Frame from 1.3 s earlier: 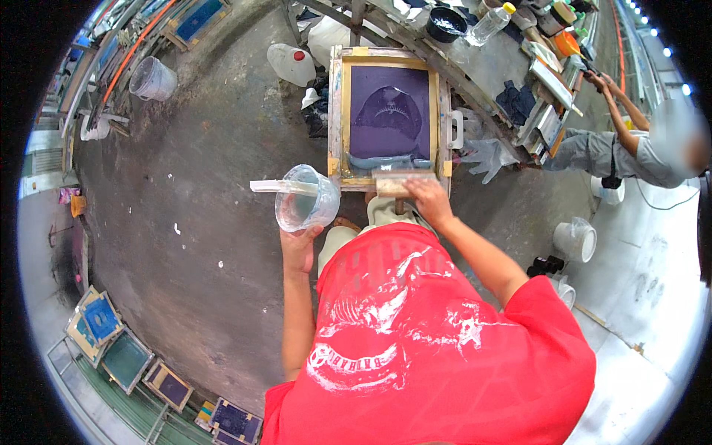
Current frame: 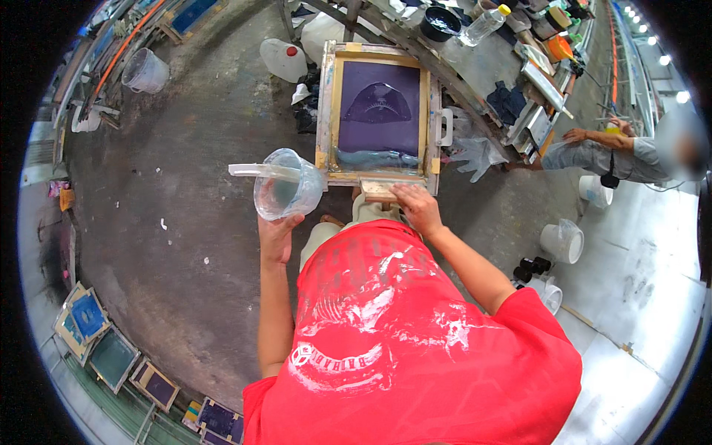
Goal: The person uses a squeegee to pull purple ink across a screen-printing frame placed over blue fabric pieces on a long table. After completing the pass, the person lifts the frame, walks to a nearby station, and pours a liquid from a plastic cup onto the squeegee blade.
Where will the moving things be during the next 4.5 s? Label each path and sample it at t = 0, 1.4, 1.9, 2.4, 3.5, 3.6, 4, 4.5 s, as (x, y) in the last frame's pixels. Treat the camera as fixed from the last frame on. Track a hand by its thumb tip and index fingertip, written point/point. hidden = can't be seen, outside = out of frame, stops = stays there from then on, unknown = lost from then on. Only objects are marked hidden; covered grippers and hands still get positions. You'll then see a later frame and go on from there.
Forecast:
clear plastic cup with stirring stick: (288, 186) (308, 188) (320, 188) (382, 146) (361, 105) (356, 107) (340, 102) (377, 116)
wooden squeegee with yellow blade: (389, 191) (377, 142) (377, 150) (430, 103) (447, 98) (448, 99) (442, 116) (466, 88)
left hand: (305, 218)/(275, 178) (322, 208)/(297, 183) (332, 209)/(306, 184) (378, 171)/(366, 134) (382, 133)/(343, 84) (377, 135)/(337, 86) (365, 137)/(310, 87) (388, 144)/(359, 98)
right hand: (404, 200)/(393, 186) (390, 139)/(382, 127) (383, 143)/(377, 138) (454, 118)/(455, 95) (466, 130)/(470, 109) (473, 132)/(468, 110) (471, 131)/(464, 113) (478, 124)/(491, 94)

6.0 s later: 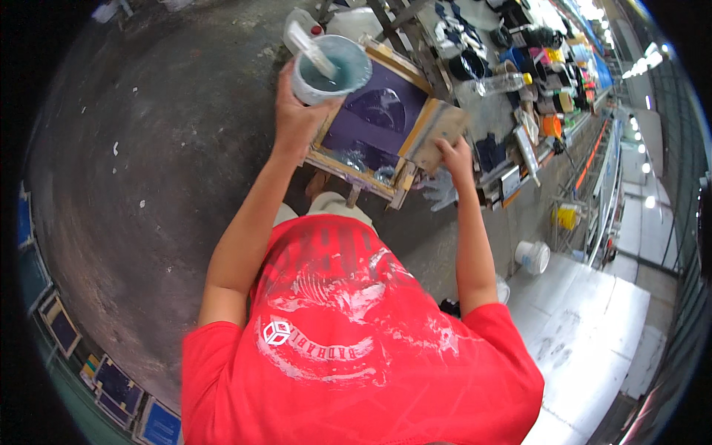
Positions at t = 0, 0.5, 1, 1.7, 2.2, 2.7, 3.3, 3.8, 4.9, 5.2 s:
clear plastic cup with stirring stick: (330, 71) (314, 90) (315, 89) (286, 156) (285, 166) (328, 155) (422, 113) (420, 101) (365, 100) (389, 103)
wooden squeegee with yellow blade: (434, 135) (421, 137) (392, 152) (368, 129) (347, 148) (383, 132) (493, 138) (482, 130) (489, 117) (471, 113)
left hand: (341, 100)/(308, 57) (326, 120)/(290, 77) (330, 120)/(296, 80) (293, 183)/(271, 145) (293, 191)/(270, 158) (322, 175)/(316, 139) (428, 139)/(414, 94) (433, 129)/(413, 78) (373, 131)/(349, 81) (395, 134)/(378, 82)
right hand: (437, 141)/(445, 135) (405, 142)/(419, 141) (386, 152)/(397, 156) (378, 132)/(376, 118) (354, 146)/(348, 134) (402, 131)/(394, 121) (487, 165)/(521, 157) (476, 155)/(492, 141) (486, 145)/(503, 132) (473, 145)/(490, 129)

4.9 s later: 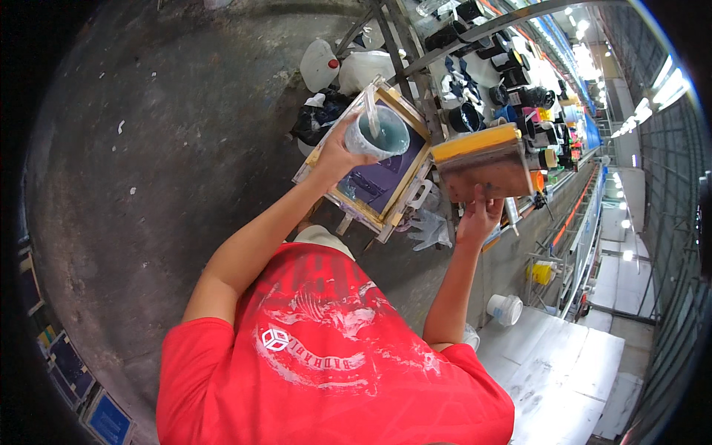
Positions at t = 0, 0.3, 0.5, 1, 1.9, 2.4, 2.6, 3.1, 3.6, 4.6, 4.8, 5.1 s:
clear plastic cup with stirring stick: (377, 133) (398, 140) (397, 139) (394, 130) (387, 116) (411, 129) (422, 139) (369, 107) (326, 114) (309, 116) (294, 120) (304, 122)
wooden squeegee with yellow blade: (482, 164) (467, 158) (468, 157) (466, 158) (449, 163) (440, 181) (450, 181) (431, 168) (369, 182) (356, 178) (359, 182) (344, 172)
left hand: (380, 162)/(366, 115) (398, 168)/(391, 120) (396, 166)/(389, 116) (392, 155)/(386, 109) (390, 141)/(379, 95) (413, 151)/(409, 111) (421, 163)/(420, 120) (368, 139)/(348, 89) (329, 145)/(304, 100) (313, 149)/(288, 104) (302, 152)/(277, 108) (309, 155)/(286, 112)
right hand: (476, 188)/(492, 178) (465, 186)/(481, 174) (462, 187)/(480, 174) (463, 187)/(478, 172) (456, 182)/(442, 175) (448, 186)/(436, 183) (456, 186)/(447, 185) (433, 178)/(436, 175) (376, 197)/(376, 183) (363, 183)/(349, 179) (372, 187)/(360, 179) (352, 177)/(343, 168)

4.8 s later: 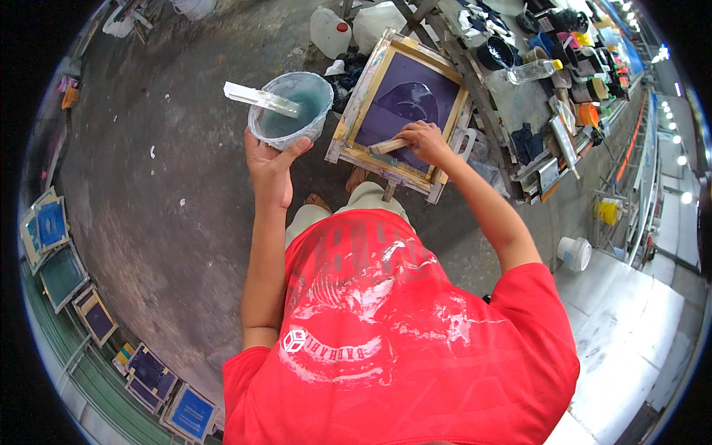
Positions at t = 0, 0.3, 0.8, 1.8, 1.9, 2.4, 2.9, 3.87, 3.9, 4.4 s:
clear plastic cup with stirring stick: (290, 110) (302, 109) (306, 108) (321, 159) (320, 164) (375, 148) (443, 82) (406, 64) (402, 64) (331, 81)
wooden squeegee with yellow blade: (395, 145) (377, 137) (397, 143) (387, 144) (388, 145) (426, 120) (522, 97) (513, 102) (511, 100) (519, 136)
left hand: (308, 140)/(270, 104) (317, 141)/(281, 105) (322, 143)/(284, 102) (325, 185)/(306, 153) (325, 187)/(305, 157) (373, 171)/(361, 136) (455, 106)/(430, 62) (426, 96)/(379, 42) (424, 96)/(377, 44) (344, 132)/(299, 68)
right hand: (410, 146)/(395, 141) (387, 140)/(375, 133) (407, 150)/(390, 145) (388, 148)/(386, 140) (388, 146)/(387, 142) (445, 125)/(439, 111) (517, 130)/(538, 114) (531, 136)/(532, 113) (530, 137)/(531, 115) (519, 150)/(526, 143)

